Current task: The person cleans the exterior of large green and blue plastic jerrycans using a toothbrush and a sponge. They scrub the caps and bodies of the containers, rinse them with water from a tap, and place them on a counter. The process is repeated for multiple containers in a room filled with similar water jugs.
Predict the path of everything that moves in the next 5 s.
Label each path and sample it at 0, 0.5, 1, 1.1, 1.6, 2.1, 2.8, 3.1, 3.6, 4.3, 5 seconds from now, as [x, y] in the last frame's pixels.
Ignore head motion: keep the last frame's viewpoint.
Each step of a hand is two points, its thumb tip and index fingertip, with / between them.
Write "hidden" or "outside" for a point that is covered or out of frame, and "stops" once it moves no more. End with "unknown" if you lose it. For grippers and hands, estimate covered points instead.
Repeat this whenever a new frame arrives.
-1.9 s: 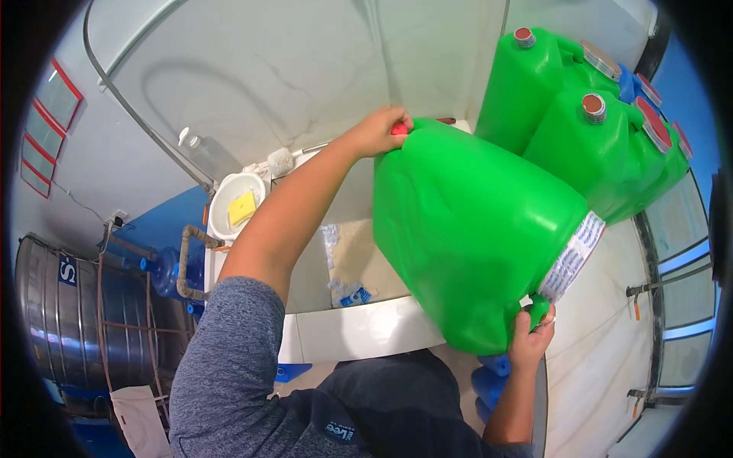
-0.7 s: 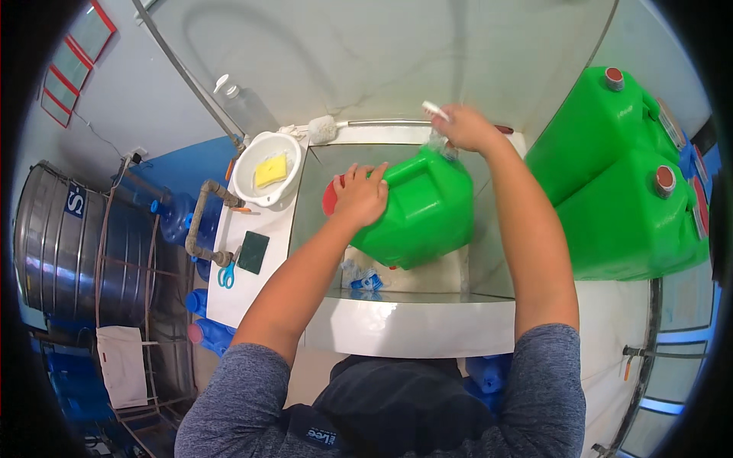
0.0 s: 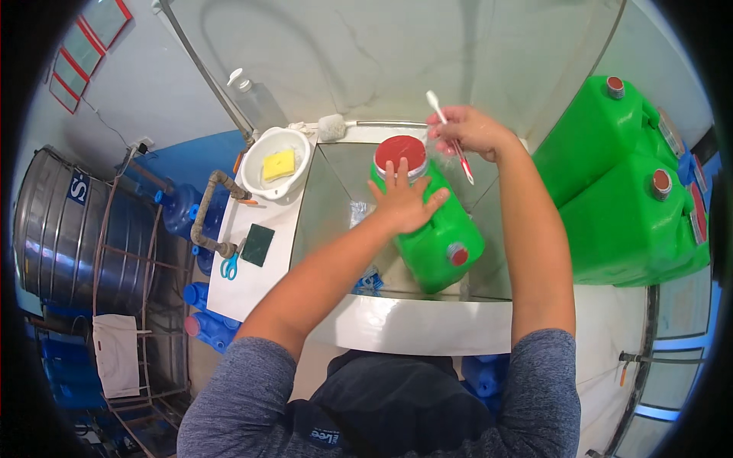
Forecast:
green plastic jerrycan: [433, 229] [427, 237] [417, 236] [413, 238] [410, 238] [410, 238] [407, 236] [393, 243] [397, 240] [372, 251] [373, 256]
red and white toothbrush: [451, 137] [450, 176] [428, 174] [421, 183] [417, 181] [426, 185] [421, 187] [420, 202] [448, 127] [434, 168] [250, 232]
large red screw cap: [400, 155] [436, 149] [436, 153] [423, 156] [432, 162] [418, 158] [422, 165] [411, 183] [425, 191] [407, 234] [424, 212]
white printed plastic cap seal: [399, 174] [420, 165] [416, 166] [404, 170] [411, 175] [399, 173] [403, 178] [396, 205] [431, 139] [427, 187] hidden
left hand: [440, 206]/[423, 171] [442, 211]/[406, 181] [413, 222]/[400, 201] [411, 223]/[397, 201] [399, 231]/[393, 201] [408, 227]/[392, 199] [396, 241]/[390, 207] [371, 246]/[377, 212] [376, 248]/[384, 211] [353, 263]/[366, 238] [371, 265]/[378, 250]
right hand: [444, 121]/[439, 116] [439, 174]/[441, 164] [428, 179]/[429, 173] [419, 178]/[419, 172] [419, 189]/[423, 180] [407, 185]/[414, 176] [397, 196]/[412, 190] [406, 220]/[416, 209] [420, 115]/[433, 133] [433, 171]/[451, 163] [292, 160]/[285, 152]

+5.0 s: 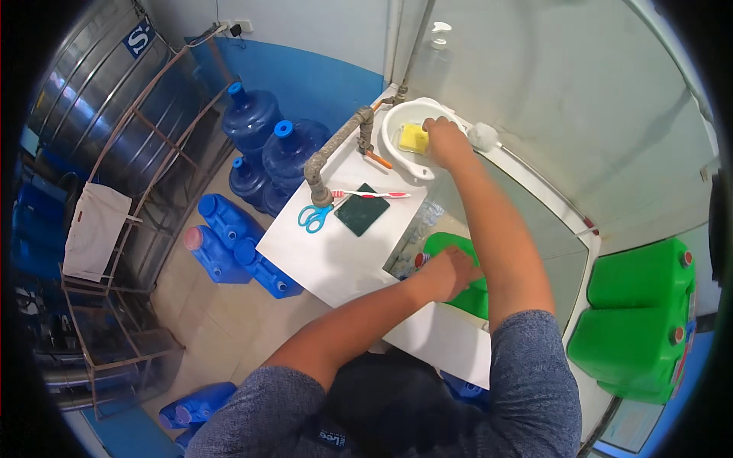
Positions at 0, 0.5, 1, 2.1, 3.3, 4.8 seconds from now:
green plastic jerrycan: [464, 275] [471, 266] [510, 262] [514, 272] [496, 251] [518, 263]
yellow sponge: [413, 139] [430, 126] [554, 220] [524, 236] [511, 246] [567, 203]
large red screw cap: [527, 261] [544, 253] [550, 216] [510, 196] [414, 294] [487, 210]
left hand: [460, 283]/[470, 271] [470, 269]/[476, 251] [516, 244]/[510, 228] [525, 256]/[538, 221] [452, 178]/[452, 185] [549, 228]/[538, 218]
right hand: [431, 142]/[426, 129] [436, 148]/[446, 121] [553, 234]/[560, 219] [532, 239]/[529, 234] [523, 264]/[533, 243] [570, 217]/[573, 207]

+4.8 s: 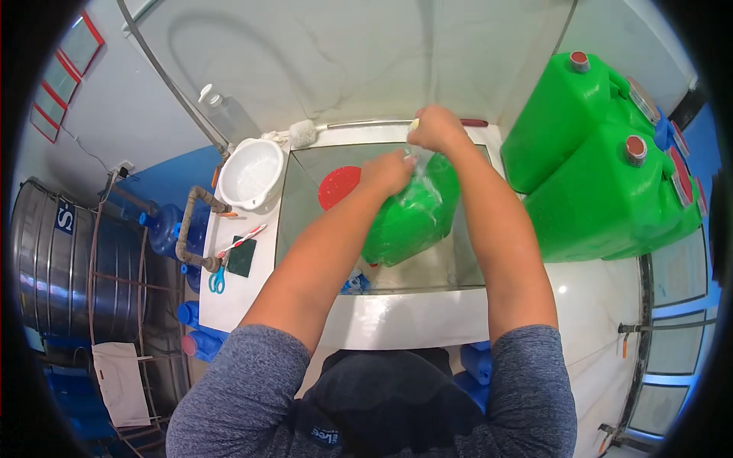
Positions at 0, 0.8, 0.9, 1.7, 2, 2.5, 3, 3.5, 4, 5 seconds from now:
green plastic jerrycan: [407, 212] [362, 227] [367, 226] [412, 204] [404, 207] [392, 211] [395, 208] [395, 208] [394, 208] [411, 206]
yellow sponge: [415, 126] [252, 176] stops
large red screw cap: [340, 189] [306, 254] [310, 250] [346, 187] [337, 196] [323, 212] [321, 205] [320, 205] [319, 202] [340, 185]
left hand: [411, 161]/[401, 160] [357, 210]/[346, 193] [359, 205]/[347, 188] [417, 164]/[409, 144] unknown
right hand: [419, 137]/[421, 125] [327, 143]/[322, 140] [352, 139]/[348, 137] [407, 125]/[401, 121] [417, 128]/[425, 125] [409, 140]/[421, 145] [404, 136]/[410, 134] [405, 143]/[417, 144] [411, 138]/[420, 133] [396, 117]/[398, 120]

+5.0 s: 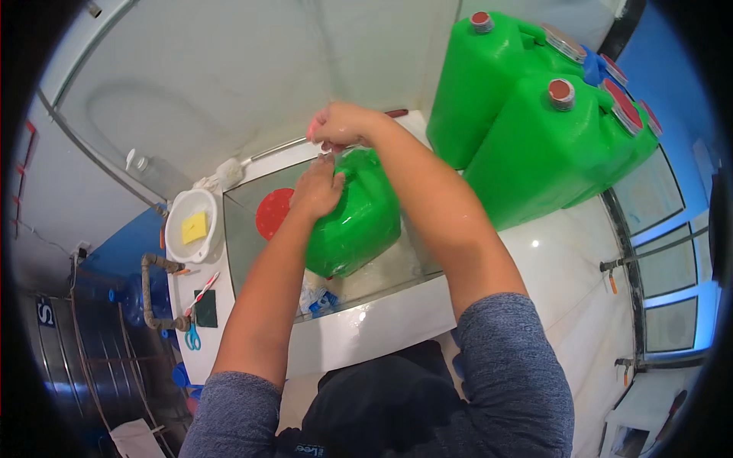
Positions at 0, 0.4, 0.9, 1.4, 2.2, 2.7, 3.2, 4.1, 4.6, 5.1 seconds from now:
green plastic jerrycan: [349, 215] [339, 220] [336, 223] [336, 224] [350, 224] [370, 224] [362, 224] [347, 225] [368, 219] [370, 217]
large red screw cap: [275, 214] [263, 230] [259, 240] [258, 241] [271, 212] [338, 153] [330, 168] [268, 332] [265, 344] [265, 344]
left hand: [340, 175]/[327, 156] [320, 184]/[308, 166] [312, 192]/[300, 174] [313, 191]/[302, 173] [342, 183]/[342, 170] [361, 167]/[361, 143] [339, 167]/[315, 163] [280, 353]/[258, 296] [356, 167]/[343, 171] [350, 146]/[349, 154]
right hand: [308, 132]/[311, 135] [343, 144]/[337, 138] [326, 159]/[340, 146] [327, 162]/[344, 148] [363, 163]/[369, 144] [376, 206]/[380, 197] [372, 208]/[374, 197] [356, 212]/[360, 199] [360, 212]/[368, 196] [360, 207]/[369, 186]

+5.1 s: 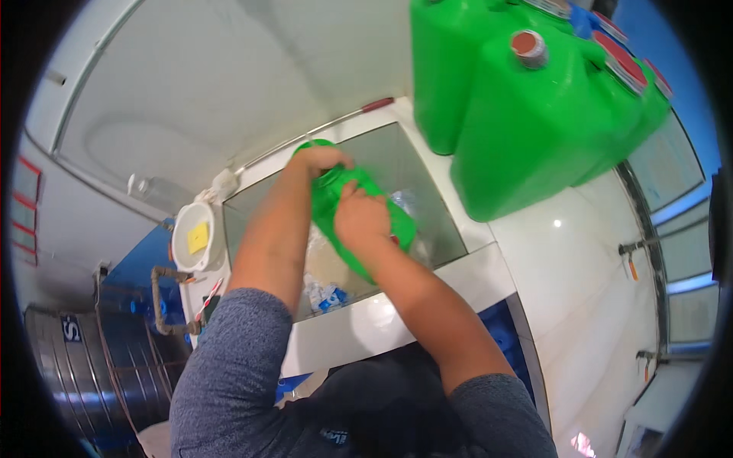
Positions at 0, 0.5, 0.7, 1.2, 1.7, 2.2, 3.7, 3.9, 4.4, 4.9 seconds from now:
green plastic jerrycan: [357, 214] [368, 214] [372, 194] [402, 223] [421, 221] [418, 207] [353, 160] [351, 168] [331, 187] [328, 196]
left hand: [331, 144]/[333, 152] [345, 168]/[341, 142] [320, 138]/[326, 134] [310, 151]/[308, 138] [333, 129]/[310, 118] [331, 115]/[299, 87] [271, 72]/[241, 30] [252, 87]/[239, 49] [236, 130]/[230, 115] [225, 163]/[224, 152]
right hand: [340, 207]/[348, 184] [364, 184]/[382, 180] [416, 193]/[428, 183] [506, 267]/[503, 254] [473, 320]/[489, 299] [452, 312]/[459, 297] [391, 260]/[394, 248] [399, 265]/[406, 246] [404, 258]/[411, 237] [410, 236]/[420, 220]

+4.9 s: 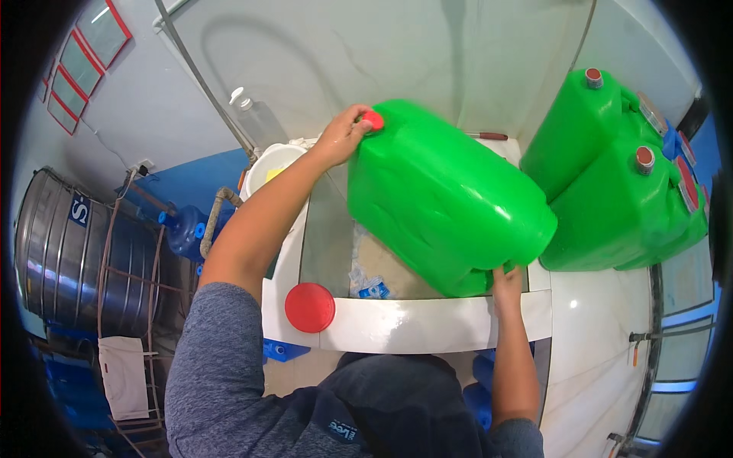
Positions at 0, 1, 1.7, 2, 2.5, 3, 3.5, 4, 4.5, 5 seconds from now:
green plastic jerrycan: [449, 197] [422, 244] [414, 219] [412, 219] [412, 218] [436, 210] [441, 212] [443, 224] [422, 218] [369, 103]
left hand: [371, 122]/[369, 112] [426, 206]/[413, 194] [403, 169]/[395, 162] [400, 183]/[396, 171] [405, 185]/[401, 173] [447, 170]/[439, 153] [461, 154]/[442, 155] [453, 199]/[451, 179] [373, 184]/[365, 183] [190, 180]/[235, 165]
right hand: [493, 260]/[503, 251] [435, 146]/[431, 143] [441, 128]/[436, 127] [432, 148]/[441, 148] [432, 161]/[438, 160] [450, 258]/[454, 240] [601, 382]/[605, 397] [483, 246]/[495, 222] [437, 190]/[445, 169] [505, 63]/[488, 59]

